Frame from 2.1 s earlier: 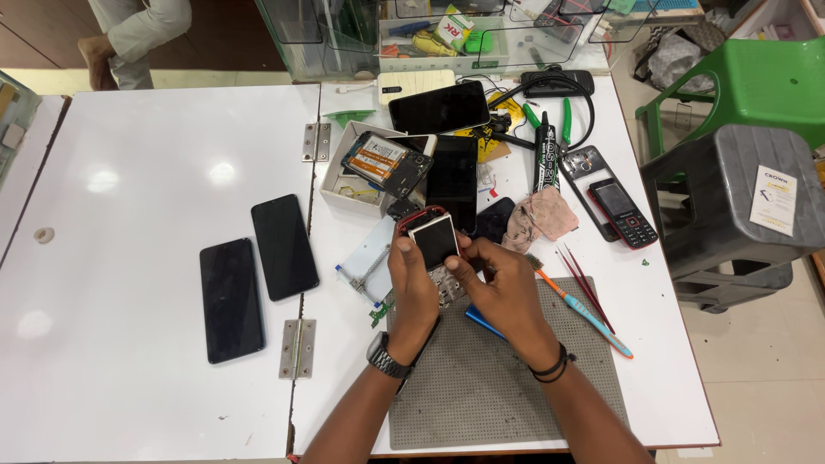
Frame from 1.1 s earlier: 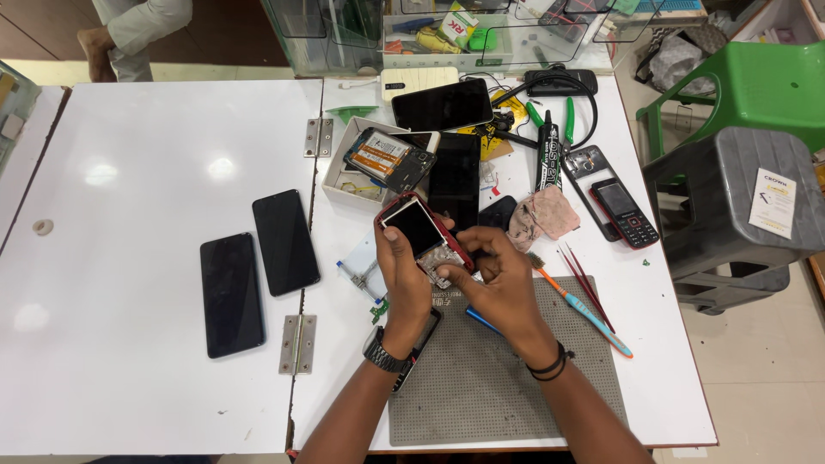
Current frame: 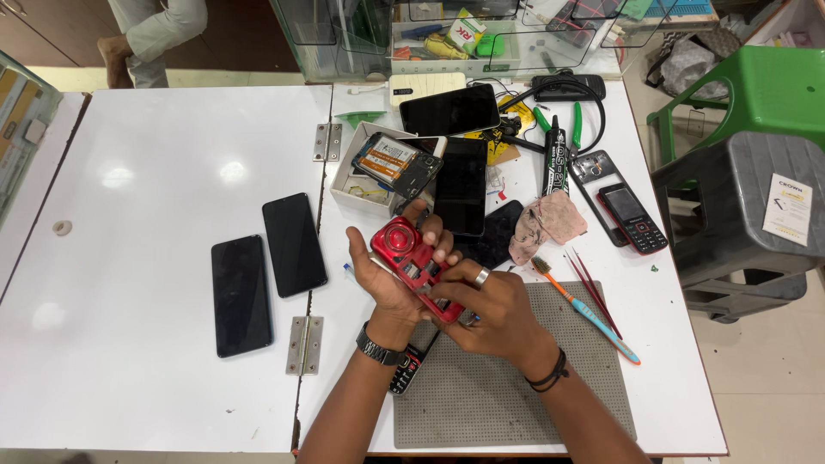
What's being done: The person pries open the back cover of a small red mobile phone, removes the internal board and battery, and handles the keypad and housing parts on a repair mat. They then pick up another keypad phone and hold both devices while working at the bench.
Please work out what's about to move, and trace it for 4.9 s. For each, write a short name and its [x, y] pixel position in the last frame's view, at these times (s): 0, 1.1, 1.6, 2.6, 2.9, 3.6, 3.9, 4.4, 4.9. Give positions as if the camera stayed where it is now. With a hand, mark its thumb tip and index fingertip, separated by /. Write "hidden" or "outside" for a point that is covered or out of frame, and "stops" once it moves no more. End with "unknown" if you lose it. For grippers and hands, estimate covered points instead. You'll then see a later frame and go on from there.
red phone back housing: [418, 268] [475, 233] [468, 233] [445, 224] [448, 227] [455, 246] stops
phone circuit board with screen: [393, 272] [433, 275] [438, 276] [426, 269] [433, 270] stops
left hand: [345, 228]/[423, 206] [381, 223]/[435, 184] [389, 222]/[435, 180] [373, 220]/[408, 174] [394, 228]/[412, 177] [413, 226]/[439, 191] [411, 225]/[439, 193] [407, 224]/[433, 190] [405, 224]/[432, 192]
right hand: [433, 318]/[437, 293] [509, 244]/[501, 244] [494, 242]/[500, 230] [428, 313]/[444, 283] [445, 289]/[452, 280] [509, 247]/[491, 249] [511, 247]/[493, 251] [511, 248]/[493, 250] [505, 258]/[493, 252]

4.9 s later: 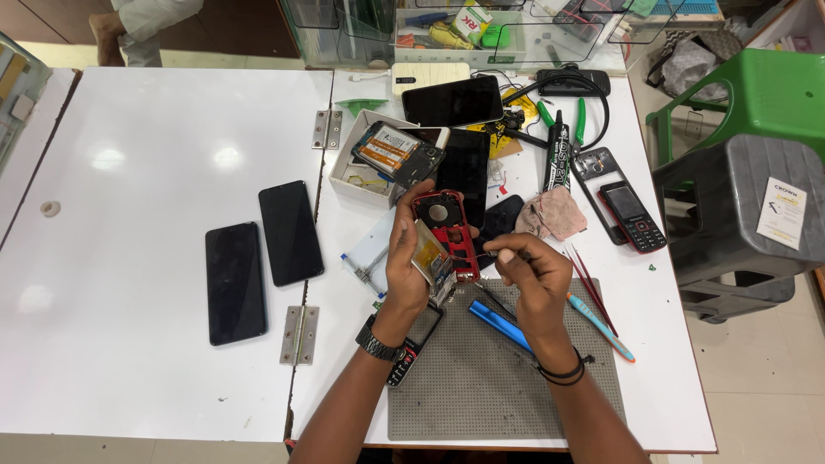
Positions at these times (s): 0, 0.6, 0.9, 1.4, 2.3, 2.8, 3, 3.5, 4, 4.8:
red phone back housing: [450, 235] [450, 235] [444, 233] [443, 234] [442, 236] [442, 234] [442, 234] [441, 234] [427, 224] [434, 226]
phone circuit board with screen: [433, 263] [434, 263] [427, 261] [428, 261] [427, 261] [427, 261] [427, 261] [426, 260] [418, 256] [432, 250]
left hand: [404, 215]/[432, 184] [399, 214]/[431, 184] [386, 210]/[421, 184] [387, 210]/[423, 183] [387, 211]/[423, 184] [386, 210]/[422, 184] [384, 210]/[421, 184] [384, 210]/[421, 184] [359, 214]/[399, 180] [413, 220]/[405, 180]
right hand: [504, 253]/[491, 246] [503, 248]/[489, 244] [498, 254]/[486, 247] [484, 268]/[483, 250] [497, 247]/[494, 241] [492, 254]/[481, 241] [488, 256]/[475, 247] [490, 255]/[483, 247] [431, 295]/[445, 268] [461, 267]/[458, 258]

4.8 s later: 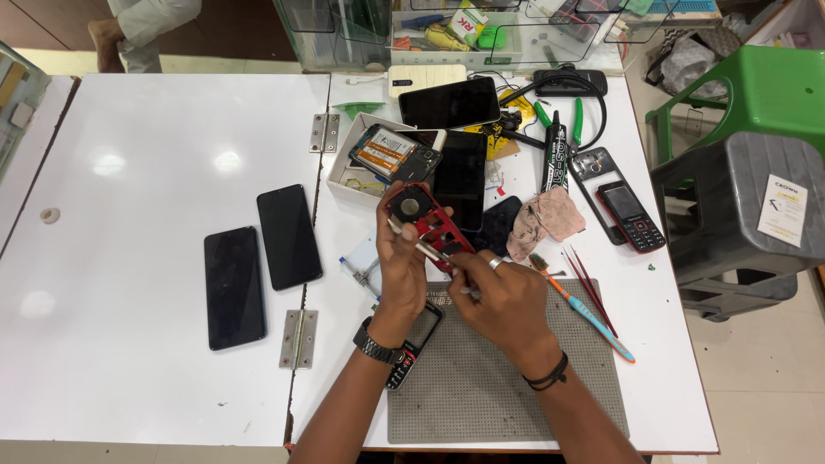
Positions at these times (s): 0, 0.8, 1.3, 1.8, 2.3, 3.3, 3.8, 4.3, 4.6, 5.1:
red phone back housing: [432, 228] [432, 228] [434, 230] [433, 236] [431, 243] [443, 246] [368, 225] [374, 218] [373, 214] [425, 224]
phone circuit board with screen: [431, 253] [442, 239] [443, 240] [444, 245] [439, 256] [447, 252] [372, 224] [375, 217] [377, 213] [426, 232]
phone front cover with keypad: [412, 347] [412, 347] [412, 347] [412, 347] [412, 347] [412, 347] [412, 347] [408, 343] [410, 341] [442, 288]
left hand: [411, 223]/[403, 183] [438, 217]/[419, 181] [444, 218]/[431, 189] [448, 220]/[436, 194] [431, 217]/[431, 201] [437, 220]/[451, 197] [337, 200]/[341, 189] [345, 190]/[353, 181] [357, 180]/[360, 166] [433, 196]/[441, 183]
right hand: [460, 269]/[457, 260] [472, 257]/[471, 249] [474, 258]/[475, 248] [456, 256]/[468, 232] [462, 253]/[459, 244] [468, 258]/[467, 254] [487, 253]/[502, 234] [427, 316]/[416, 289] [437, 350]/[415, 300] [466, 271]/[468, 258]

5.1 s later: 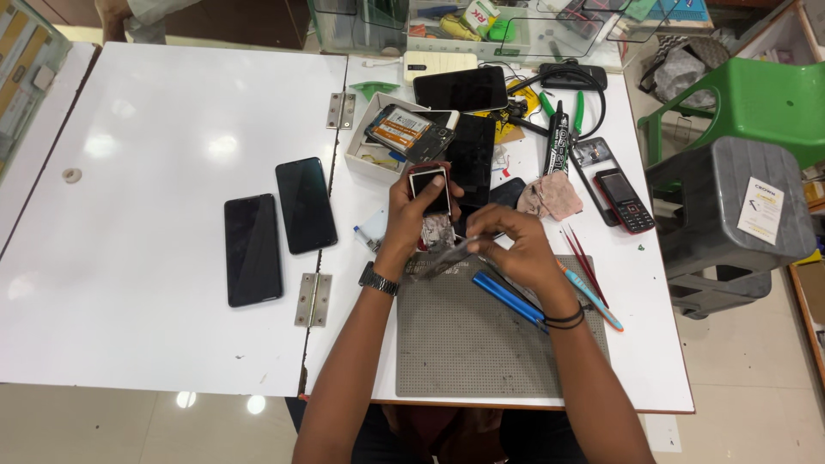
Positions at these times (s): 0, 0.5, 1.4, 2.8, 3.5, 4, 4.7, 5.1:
red phone back housing: [432, 202] [470, 210] [427, 207] [441, 216] [435, 205] [449, 197] [443, 191] [440, 190]
phone circuit board with screen: [433, 210] [473, 214] [428, 203] [447, 213] [443, 209] [457, 194] [452, 188] [448, 187]
phone front cover with keypad: [450, 258] [466, 250] [457, 219] [449, 221] [445, 216] [456, 206] [451, 205] [448, 203]
left hand: [441, 175]/[448, 165] [455, 186]/[484, 192] [391, 178]/[426, 169] [433, 184]/[453, 175] [423, 191]/[440, 185] [450, 186]/[449, 167] [441, 177]/[440, 159] [438, 176]/[438, 154]
right hand: [470, 248]/[472, 235] [464, 226]/[479, 220] [448, 242]/[462, 205] [450, 228]/[457, 222] [446, 229]/[459, 214] [459, 220]/[467, 204] [460, 216]/[456, 199] [456, 217]/[453, 196]

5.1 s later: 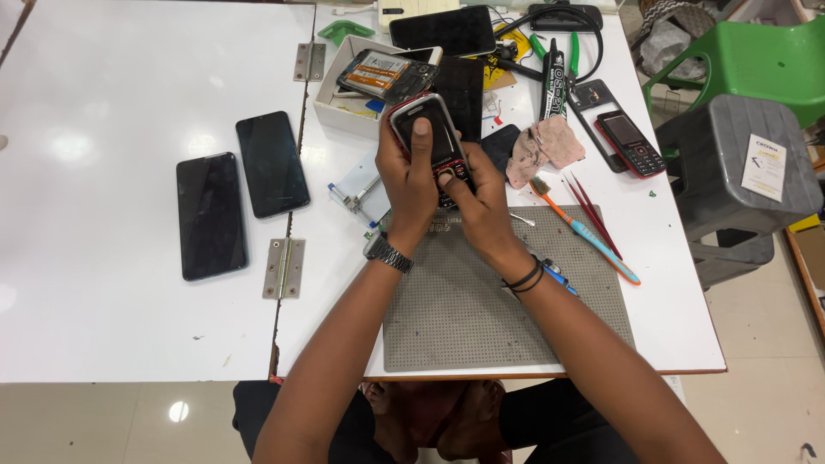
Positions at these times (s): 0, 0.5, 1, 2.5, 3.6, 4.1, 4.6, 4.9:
red phone back housing: [425, 144] [414, 155] [406, 151] [397, 147] [398, 134] [415, 139] [402, 143] [397, 142]
phone circuit board with screen: [434, 140] [409, 135] [407, 147] [408, 155] [412, 150] [433, 179] [409, 157] [410, 156]
phone front cover with keypad: [434, 150] [421, 141] [417, 151] [468, 128] [468, 129] [472, 124] [484, 127] [445, 160]
left hand: [422, 123]/[421, 103] [365, 135]/[390, 106] [343, 136]/[388, 101] [368, 112]/[394, 104] [393, 111]/[394, 98] [435, 120]/[418, 107] [357, 110]/[396, 100] [357, 124]/[386, 107]
right hand: [445, 176]/[441, 154] [433, 167]/[454, 141] [444, 161]/[448, 145] [465, 151]/[458, 133] [456, 149]/[458, 130] [472, 133]/[477, 115] [486, 117]/[480, 93] [450, 130]/[435, 117]

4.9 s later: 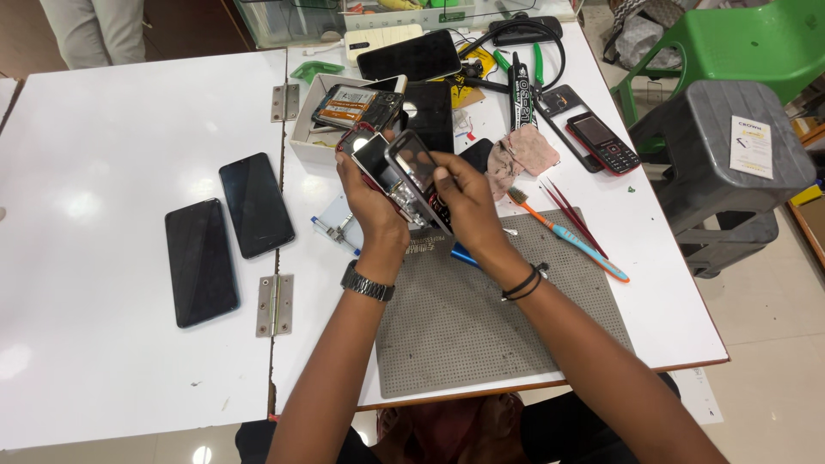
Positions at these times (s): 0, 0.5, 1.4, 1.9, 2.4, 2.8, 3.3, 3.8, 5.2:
red phone back housing: [379, 168] [399, 168] [396, 172] [388, 171] [374, 169] [359, 168] [370, 166] [394, 168] [418, 166]
phone circuit board with screen: [393, 179] [411, 167] [441, 160] [436, 158] [411, 145] [390, 147] [414, 152] [448, 161] [468, 150]
phone front cover with keypad: [424, 180] [437, 163] [469, 155] [468, 157] [467, 155] [456, 162] [460, 151] [461, 153] [471, 145]
left hand: [338, 155]/[365, 136] [378, 145]/[385, 132] [419, 148]/[387, 126] [413, 145]/[402, 141] [387, 138]/[384, 129] [363, 134]/[373, 121] [388, 143]/[375, 125] [435, 155]/[411, 143] [449, 168]/[434, 148]
right hand: [424, 152]/[410, 140] [405, 188]/[425, 149] [454, 147]/[446, 157] [457, 152]/[425, 152] [484, 125]/[427, 142] [450, 175]/[443, 145] [474, 132]/[453, 120] [485, 121]/[443, 118] [462, 128]/[454, 117]

